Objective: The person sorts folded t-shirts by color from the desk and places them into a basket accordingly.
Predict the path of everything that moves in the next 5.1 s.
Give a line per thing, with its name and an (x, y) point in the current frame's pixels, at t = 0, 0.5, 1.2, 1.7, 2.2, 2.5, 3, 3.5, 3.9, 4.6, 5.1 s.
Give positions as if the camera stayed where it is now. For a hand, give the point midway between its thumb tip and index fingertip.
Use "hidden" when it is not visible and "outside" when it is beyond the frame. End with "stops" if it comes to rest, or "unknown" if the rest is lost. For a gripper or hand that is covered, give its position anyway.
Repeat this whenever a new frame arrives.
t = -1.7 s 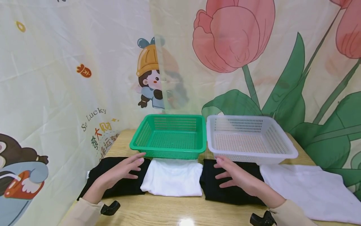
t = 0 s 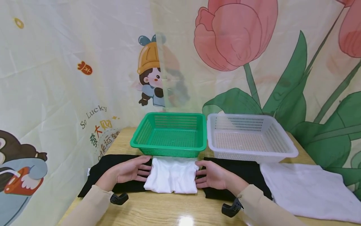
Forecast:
small folded white t-shirt: (173, 176) (173, 176) (173, 177) (172, 176) (171, 175) (170, 173) (166, 170) (163, 150) (166, 131) (167, 127) (170, 128)
left hand: (147, 158) (152, 161) (156, 169) (155, 169) (155, 169) (153, 168) (146, 164) (141, 144) (148, 125) (152, 122) (156, 124)
right hand: (195, 166) (191, 167) (191, 169) (190, 170) (189, 171) (189, 169) (187, 164) (185, 144) (185, 127) (184, 124) (186, 126)

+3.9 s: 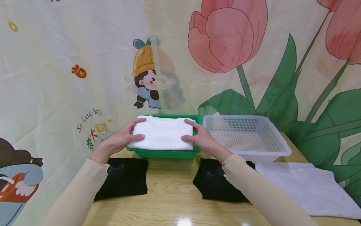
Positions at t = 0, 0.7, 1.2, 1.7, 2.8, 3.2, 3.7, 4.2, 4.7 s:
small folded white t-shirt: (162, 133) (163, 129) (166, 130) (166, 133) (166, 137) stops
left hand: (144, 128) (148, 124) (152, 126) (153, 129) (153, 134) (152, 133) (152, 125) (164, 129) (191, 146)
right hand: (181, 129) (180, 125) (182, 128) (182, 131) (180, 134) (180, 132) (193, 122) (229, 126) (264, 145)

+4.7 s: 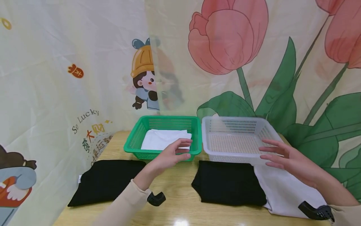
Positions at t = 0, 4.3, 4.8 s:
left hand: (190, 148) (266, 186) (265, 185)
right hand: (264, 148) (311, 184) unknown

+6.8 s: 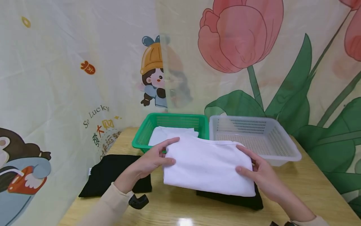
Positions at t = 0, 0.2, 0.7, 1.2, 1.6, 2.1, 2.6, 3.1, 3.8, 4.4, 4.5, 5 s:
large folded white t-shirt: (208, 166) (196, 156) (180, 138) (174, 131) (173, 131) (173, 132) (173, 135) stops
left hand: (177, 150) (169, 142) (156, 126) (153, 120) (155, 121) (156, 123) (158, 128) (159, 130) (155, 124) (165, 129) (166, 132) (176, 147)
right hand: (235, 156) (221, 148) (202, 132) (194, 124) (191, 125) (187, 125) (185, 129) (185, 131) (191, 124) (215, 128) (220, 131) (240, 147)

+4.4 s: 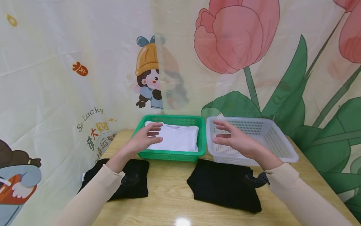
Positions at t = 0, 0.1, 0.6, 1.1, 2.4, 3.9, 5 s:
folded black t-shirt: (224, 185) (224, 185) (224, 185) (224, 185) (226, 185) (228, 186) (256, 184)
left hand: (161, 132) (162, 134) (172, 150) (183, 166) (198, 171) (209, 176) (230, 173)
right hand: (213, 130) (217, 134) (238, 150) (251, 166) (258, 180) (242, 180) (272, 173)

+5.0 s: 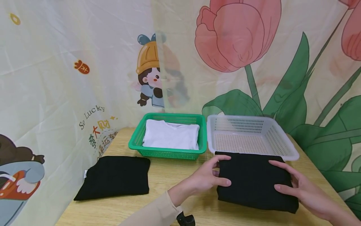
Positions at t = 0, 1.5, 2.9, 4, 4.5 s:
folded black t-shirt: (256, 181) (251, 136) (247, 139) (243, 142) (243, 142)
left hand: (230, 170) (231, 128) (229, 132) (229, 128) (207, 121)
right hand: (272, 171) (265, 129) (260, 133) (260, 135) (264, 128)

